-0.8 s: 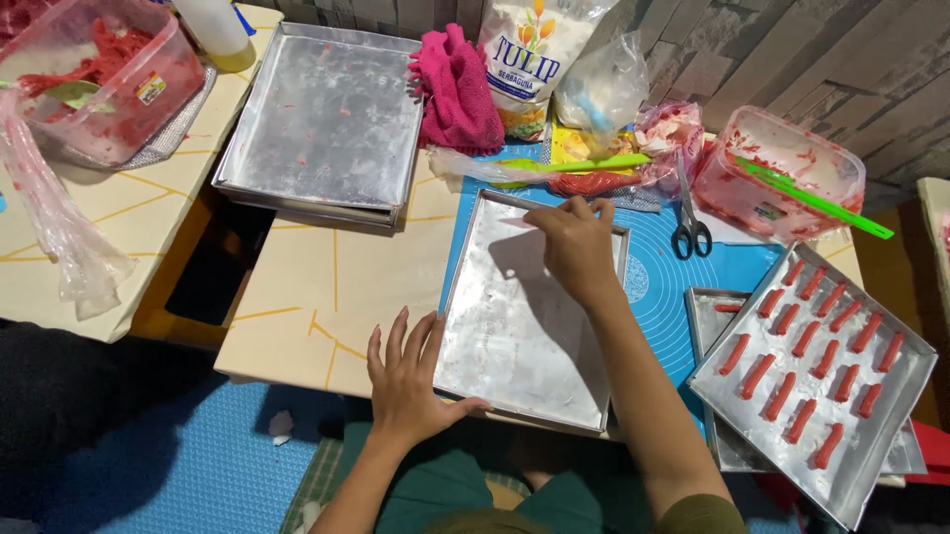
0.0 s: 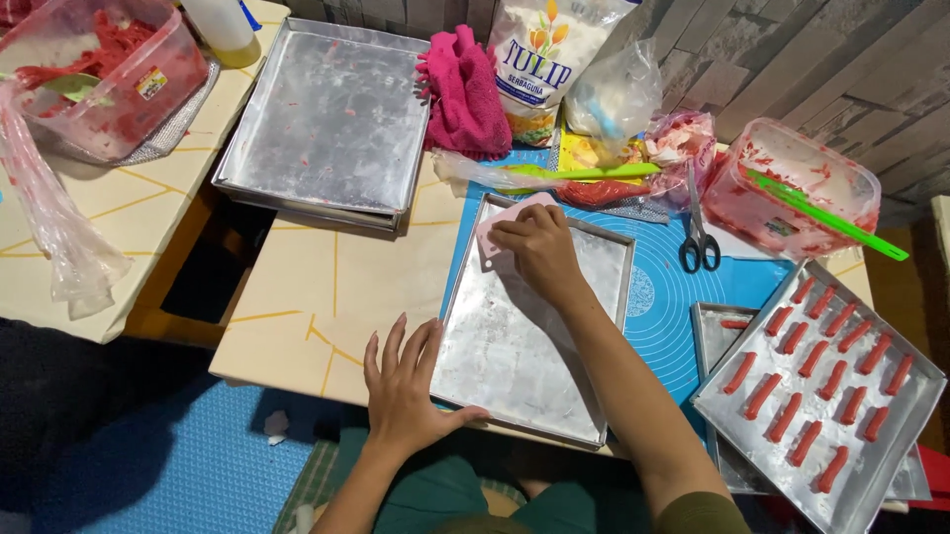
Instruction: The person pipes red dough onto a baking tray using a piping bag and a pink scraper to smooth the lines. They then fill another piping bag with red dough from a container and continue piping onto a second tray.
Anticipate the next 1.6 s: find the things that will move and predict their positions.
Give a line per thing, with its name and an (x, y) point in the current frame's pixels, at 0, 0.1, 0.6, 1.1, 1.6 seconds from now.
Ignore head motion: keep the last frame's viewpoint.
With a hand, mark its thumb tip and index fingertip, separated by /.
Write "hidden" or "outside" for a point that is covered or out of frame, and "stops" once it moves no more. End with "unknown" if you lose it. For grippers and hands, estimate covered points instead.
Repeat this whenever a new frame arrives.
right hand: (503, 235)/(489, 232) (508, 234)/(494, 230) (502, 239)/(491, 234) (523, 239)/(496, 222) (510, 231)/(498, 230)

